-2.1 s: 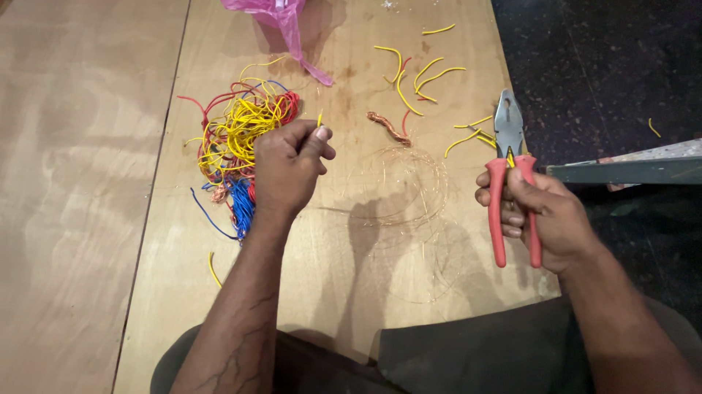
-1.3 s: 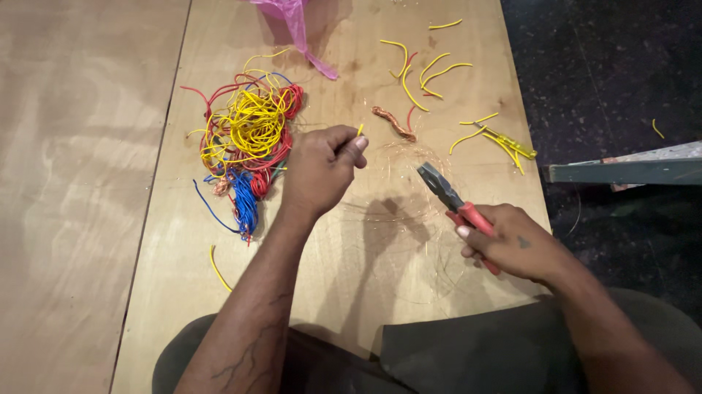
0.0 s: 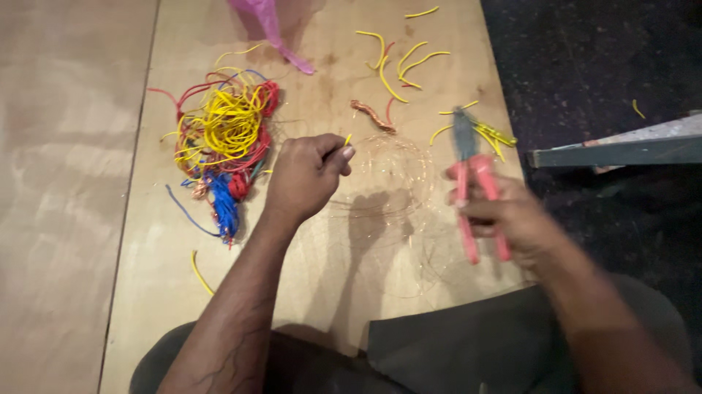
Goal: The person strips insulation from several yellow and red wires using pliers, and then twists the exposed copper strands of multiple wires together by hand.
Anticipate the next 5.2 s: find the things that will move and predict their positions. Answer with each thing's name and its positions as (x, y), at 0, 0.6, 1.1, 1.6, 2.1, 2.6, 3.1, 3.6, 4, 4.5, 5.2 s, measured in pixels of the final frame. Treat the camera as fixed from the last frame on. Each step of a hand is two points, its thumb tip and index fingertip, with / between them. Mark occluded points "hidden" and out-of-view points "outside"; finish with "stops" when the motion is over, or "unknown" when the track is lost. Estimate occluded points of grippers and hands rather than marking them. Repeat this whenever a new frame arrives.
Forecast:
red-handled pliers: (474, 173) (416, 201) (418, 198) (417, 198) (418, 198) (426, 187) (521, 146) (463, 171) (439, 197) (466, 206) (493, 212)
short yellow wire piece: (346, 142) (358, 155) (362, 159) (362, 166) (365, 166) (366, 164) (314, 143) (299, 112) (323, 122) (333, 128) (341, 135)
left hand: (349, 149)/(346, 158) (360, 163)/(356, 168) (362, 167)/(358, 172) (361, 174)/(361, 174) (365, 176)/(362, 175) (365, 172)/(362, 171) (316, 154)/(313, 155) (304, 122)/(302, 125) (325, 132)/(324, 133) (335, 139)/(332, 139) (341, 146)/(340, 144)
right hand: (462, 209)/(451, 179) (418, 231)/(412, 223) (427, 230)/(413, 202) (423, 223)/(416, 200) (420, 219)/(431, 218) (429, 212)/(436, 207) (502, 164)/(498, 159) (457, 182)/(460, 190) (440, 217)/(454, 212) (480, 235)/(480, 222) (500, 233)/(504, 206)

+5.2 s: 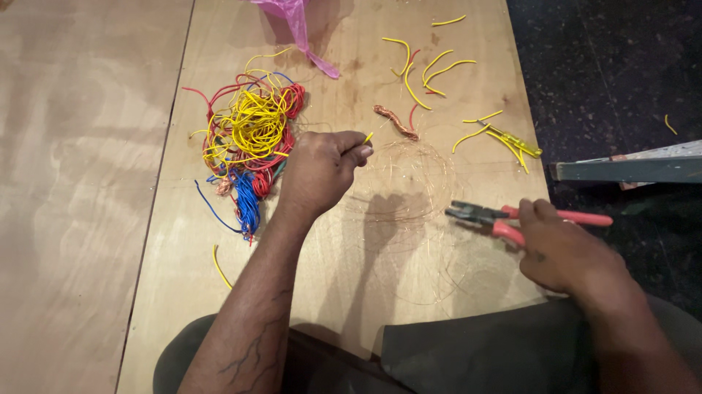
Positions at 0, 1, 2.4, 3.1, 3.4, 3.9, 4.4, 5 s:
red-handled pliers: (513, 221) (462, 207) (492, 183) (481, 218) (498, 235) (505, 195) (500, 188) (487, 189)
short yellow wire piece: (366, 139) (384, 161) (292, 121) (317, 115) (322, 116) (336, 117) (332, 148) outside
left hand: (366, 149)/(365, 147) (386, 170)/(382, 166) (304, 129)/(300, 134) (328, 122)/(331, 127) (331, 125)/(334, 130) (342, 126)/(344, 132) (314, 110)/(322, 110) (398, 40)/(374, 31)
right hand: (520, 243)/(525, 216) (463, 244)/(456, 227) (483, 195)/(485, 204) (488, 244)/(496, 242) (515, 262)/(500, 248) (498, 211)/(489, 214) (485, 191)/(469, 181) (473, 193)/(467, 189)

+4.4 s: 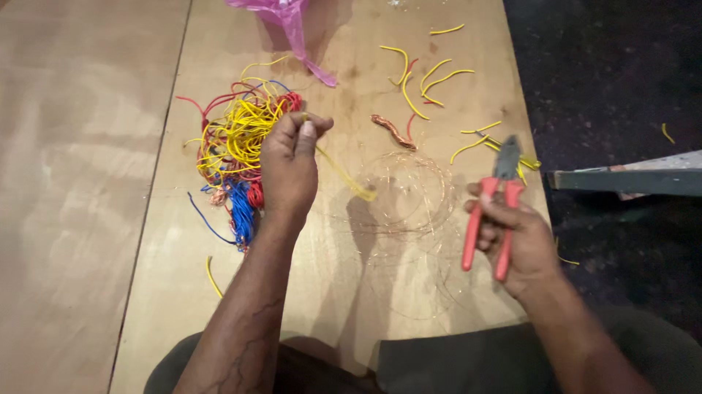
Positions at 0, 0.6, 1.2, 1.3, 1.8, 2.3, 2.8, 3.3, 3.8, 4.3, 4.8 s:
red-handled pliers: (499, 199) (487, 199) (478, 206) (478, 206) (474, 208) (464, 211) (465, 211) (462, 211) (461, 212) (460, 213) (454, 211)
short yellow wire piece: (329, 162) outside (426, 8) stops
short red wire piece: hidden hidden hidden hidden hidden (239, 96) (337, 116) (335, 106) (333, 133) (341, 124) hidden
left hand: (311, 122)/(320, 122) (397, 50)/(374, 40) (314, 167)/(309, 165) (309, 167)/(298, 162) (287, 153)/(284, 156) (237, 105)/(243, 112) (311, 127)/(319, 128) (326, 133)/(333, 140) (340, 149)/(340, 155) (350, 145)/(344, 151) (383, 110)/(370, 79)
right hand: (484, 203)/(468, 192) (473, 203)/(467, 199) (462, 210)/(458, 220) (462, 209)/(460, 221) (461, 213)/(456, 215) (450, 218)/(445, 222) (451, 217)/(447, 219) (448, 219)/(444, 220) (448, 218)/(443, 219) (446, 216)/(443, 220) (442, 218)/(440, 230)

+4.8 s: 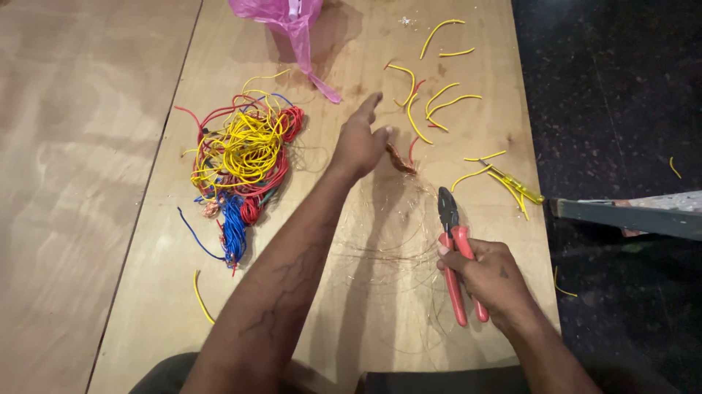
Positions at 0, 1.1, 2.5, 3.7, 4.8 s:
red-handled pliers: (456, 245) (458, 251) (338, 238) (351, 242) (483, 225)
long coiled red wire: (292, 121) (292, 121) (292, 121) (301, 109) (425, 211)
small red wire bundle: (251, 208) (251, 208) (288, 206) hidden (270, 222)
left hand: (387, 130)/(375, 97) (300, 181)/(298, 171) (294, 207)/(291, 203) (310, 123)/(298, 119) (409, 216)/(421, 217)
right hand: (443, 251)/(440, 263) (445, 260)/(441, 264) (334, 259)/(323, 241) (344, 265)/(338, 244) (436, 250)/(447, 226)

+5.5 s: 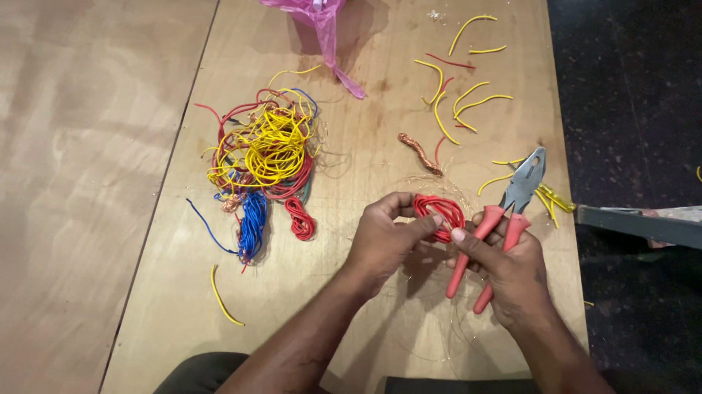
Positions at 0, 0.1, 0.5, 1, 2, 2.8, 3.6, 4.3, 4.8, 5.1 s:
red-handled pliers: (503, 222) (498, 223) (506, 223) (468, 232) (672, 236) (524, 215) (529, 210) (527, 213) (542, 208) (534, 209)
long coiled red wire: (439, 217) (435, 219) (431, 234) (431, 247) (225, 162) (361, 182) (428, 205) (440, 221) (409, 180) (350, 138)
left hand: (433, 222)/(430, 209) (433, 221)/(428, 208) (416, 235)/(438, 205) (426, 235)/(432, 213) (212, 148)/(230, 149) (331, 126)/(309, 102) (421, 224)/(429, 188) (429, 226)/(429, 223) (404, 183)/(385, 184) (347, 143)/(344, 149)
right hand: (458, 235)/(469, 225) (458, 237)/(469, 222) (466, 234)/(472, 224) (436, 257)/(440, 242) (689, 206)/(678, 220) (506, 213)/(499, 209) (516, 216)/(511, 207) (507, 215)/(500, 204) (527, 203)/(529, 195) (518, 205)/(515, 195)

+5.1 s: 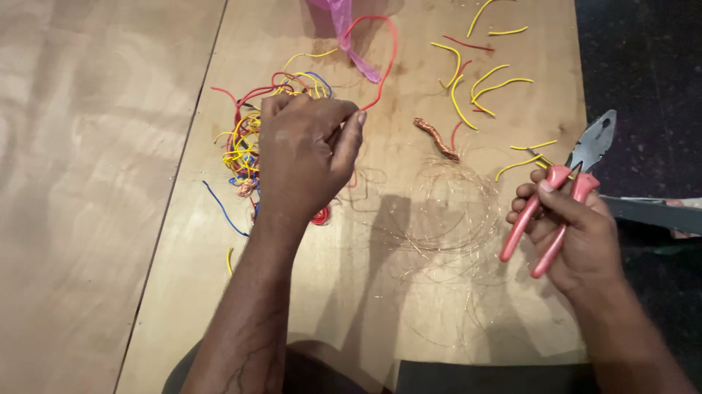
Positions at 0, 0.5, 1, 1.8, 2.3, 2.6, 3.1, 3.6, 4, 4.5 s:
red-handled pliers: (565, 188) (562, 223) (552, 234) (557, 236) stops
long coiled red wire: (364, 109) (359, 124) (365, 131) (379, 157) stops
loose thin copper strands: (444, 228) (444, 228) (444, 228) (459, 238) (442, 219) (445, 218) (443, 206) (434, 207) (383, 185) (401, 206)
left hand: (362, 114)/(359, 120) (356, 131)/(347, 133) (360, 139)/(356, 141) (461, 264)/(416, 211) (464, 272)/(436, 215) (454, 277)/(440, 237) (447, 216)/(453, 209) (452, 189)/(435, 190) (377, 149)/(377, 147) (394, 146)/(401, 157)
right hand: (546, 184)/(542, 173) (553, 252)/(568, 248) (525, 266)/(573, 222) (458, 233)/(472, 194) (450, 240)/(434, 232) (473, 224)/(466, 204) (461, 210)/(447, 203) (445, 221)/(429, 207) (449, 220)/(450, 200) (430, 212)/(449, 182)

